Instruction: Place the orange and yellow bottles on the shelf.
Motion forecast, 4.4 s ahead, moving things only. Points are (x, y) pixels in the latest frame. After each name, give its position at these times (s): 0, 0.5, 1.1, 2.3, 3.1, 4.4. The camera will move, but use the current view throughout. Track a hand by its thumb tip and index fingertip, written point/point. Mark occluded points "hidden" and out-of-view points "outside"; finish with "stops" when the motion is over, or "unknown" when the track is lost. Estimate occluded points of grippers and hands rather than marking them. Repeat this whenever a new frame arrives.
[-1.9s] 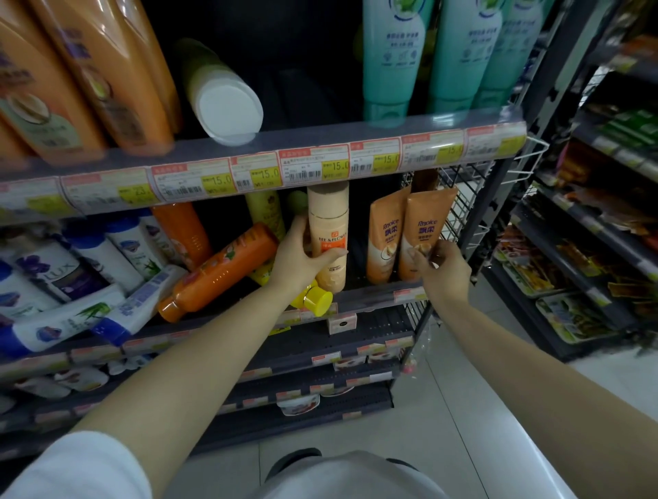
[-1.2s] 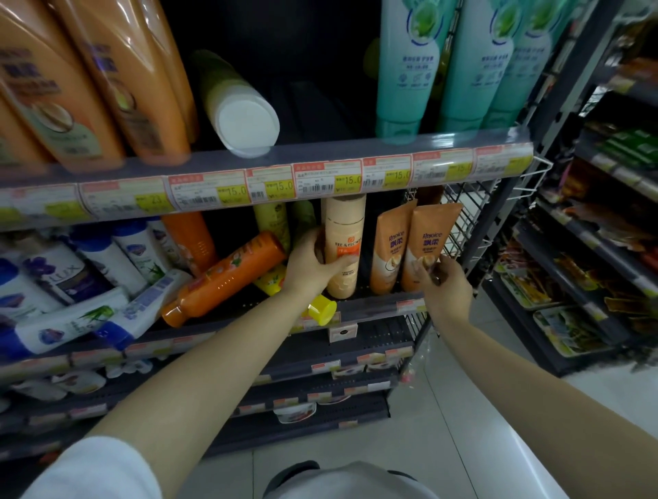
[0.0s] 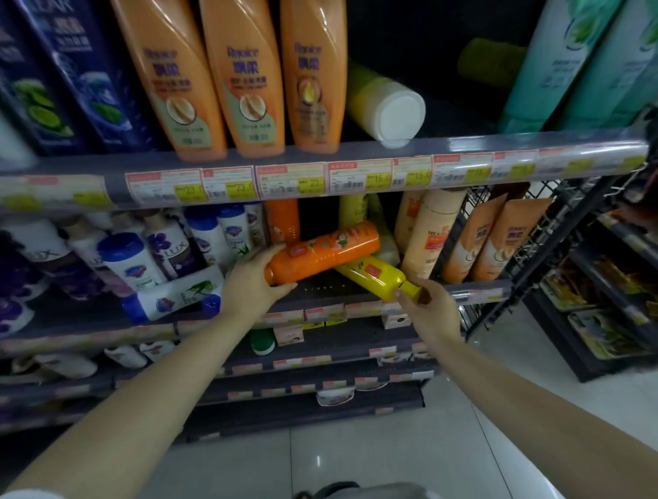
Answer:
bright orange bottle: (324, 253) (268, 242) (265, 255) (277, 249) stops
yellow bottle with yellow cap: (377, 276) (373, 263) (357, 249) (340, 243) (318, 242) (316, 244)
left hand: (296, 284)/(283, 240) (246, 246)/(222, 220) (253, 226)/(233, 201) (299, 255)/(261, 220) (291, 259)/(264, 231) (284, 264)/(260, 248)
right hand: (398, 290)/(409, 279) (401, 262)/(414, 247) (375, 230)/(390, 213) (342, 248)/(364, 219) (309, 254)/(321, 218) (363, 263)/(385, 243)

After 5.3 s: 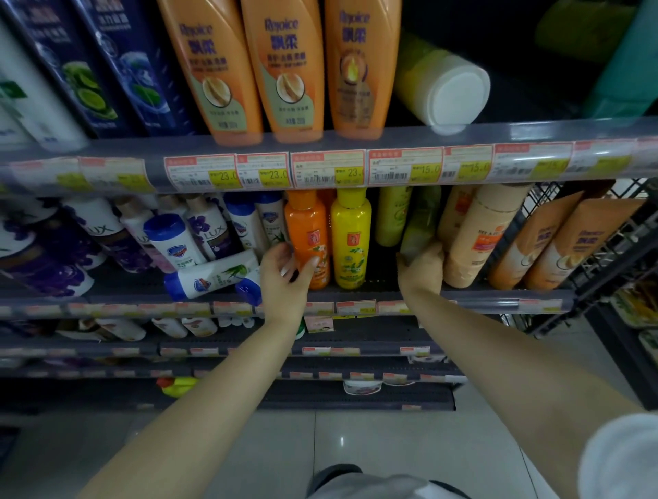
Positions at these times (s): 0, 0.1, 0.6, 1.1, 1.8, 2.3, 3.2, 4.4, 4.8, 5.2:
yellow-green bottle with white cap: (421, 224) (420, 224) (420, 232) (427, 217) (425, 224) (423, 224) (426, 211) (428, 217) (443, 215) (443, 215)
yellow-green bottle with white cap: (392, 215) (392, 215) (392, 215) (392, 215) (392, 215) (392, 215) (392, 215) (392, 215) (398, 208) (401, 205)
left hand: (315, 258)/(290, 243) (315, 256)/(293, 240) (320, 252)/(301, 236) (319, 251)/(298, 231) (318, 250)/(297, 231) (318, 250)/(298, 232) (318, 251)/(294, 229) stops
right hand: (398, 256)/(428, 246) (398, 258)/(428, 246) (404, 265)/(429, 236) (413, 213)/(447, 195) (426, 172)/(425, 186) (432, 181)/(429, 188) (424, 211)/(449, 191) (394, 250)/(417, 245) (370, 231)/(396, 221) (374, 236)/(391, 223)

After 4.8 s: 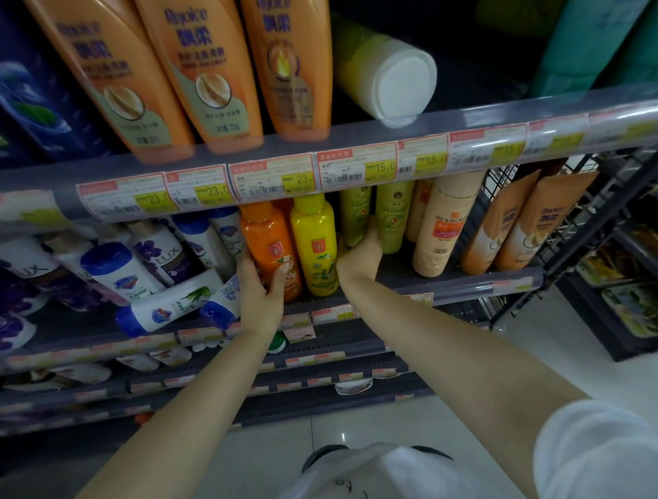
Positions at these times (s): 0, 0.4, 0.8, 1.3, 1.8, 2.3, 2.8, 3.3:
yellow-green bottle with white cap: (355, 213) (354, 213) (356, 208) (356, 207) (359, 214) (358, 215) (361, 219) (360, 228)
right hand: (337, 233)/(362, 219) (341, 237)/(358, 221) (347, 219)/(369, 194) (353, 212)/(376, 186) (351, 182)/(370, 156) (342, 182)/(352, 156) (351, 198)/(360, 172) (349, 200)/(376, 168)

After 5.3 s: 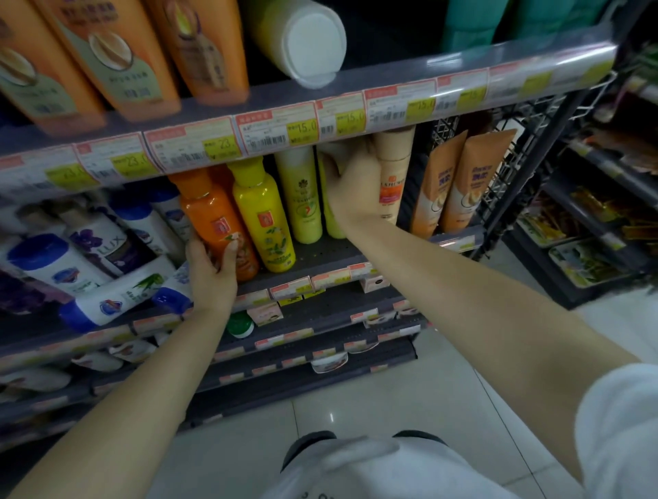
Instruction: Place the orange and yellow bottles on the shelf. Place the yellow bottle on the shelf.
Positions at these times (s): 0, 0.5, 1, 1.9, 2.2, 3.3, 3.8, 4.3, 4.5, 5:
bright orange bottle: (218, 224) (218, 226) (217, 228) (184, 204) stops

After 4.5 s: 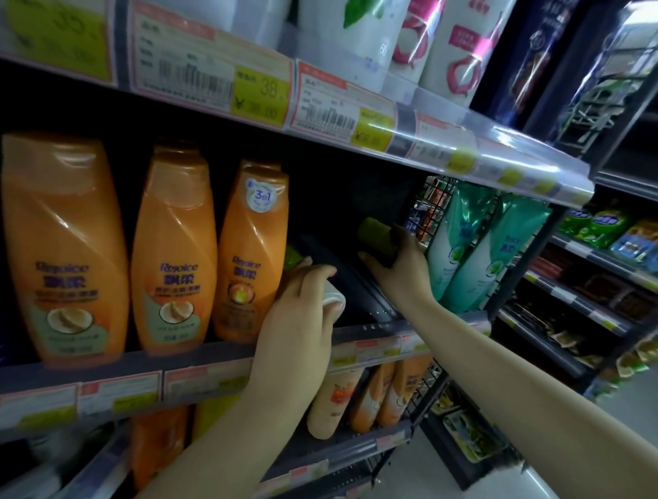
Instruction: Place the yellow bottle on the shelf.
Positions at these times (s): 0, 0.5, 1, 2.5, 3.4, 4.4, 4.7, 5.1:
yellow-green bottle with white cap: (314, 283) (311, 280) (320, 282) (302, 279) (288, 271) (288, 264) (300, 269) (324, 278)
yellow-green bottle with white cap: (382, 239) (383, 238) (388, 237) (351, 251) (349, 270) (373, 297) (374, 302) (371, 295)
left hand: (337, 306)/(335, 266) (338, 306)/(339, 265) (339, 308)/(335, 269) (335, 304)/(334, 267) (330, 310)/(315, 267) (335, 321)/(323, 269) (344, 323)/(336, 271) (372, 317)/(367, 269)
right hand: (362, 250)/(393, 221) (351, 241)/(382, 220) (358, 241)/(383, 216) (329, 260)/(333, 229) (350, 309)/(335, 258) (418, 365)/(379, 292) (391, 288)/(390, 294) (379, 301)/(392, 255)

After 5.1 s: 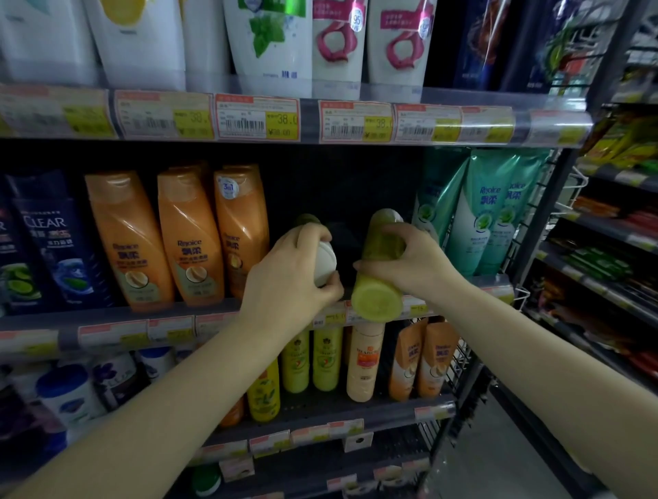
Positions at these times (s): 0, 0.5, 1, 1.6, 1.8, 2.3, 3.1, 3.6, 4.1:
yellow-green bottle with white cap: (315, 250) (306, 260) (304, 262) (310, 253) (307, 231) (320, 226) (291, 278) (266, 380) (285, 385)
yellow-green bottle with white cap: (380, 266) (375, 268) (380, 271) (381, 278) (394, 280) (381, 293) (403, 297) (359, 362) (345, 376)
left hand: (337, 274)/(328, 234) (326, 287)/(309, 241) (311, 282)/(314, 268) (341, 274)/(305, 216) (329, 242)/(288, 195) (356, 237)/(291, 181) (317, 263)/(277, 211) (285, 361)/(255, 310) (303, 389)/(276, 341)
right hand: (352, 262)/(378, 225) (357, 296)/(377, 264) (363, 309)/(378, 270) (364, 318)/(388, 265) (373, 328)/(395, 273) (364, 333)/(375, 274) (382, 326)/(379, 283) (337, 393)/(348, 339) (332, 395)/(348, 350)

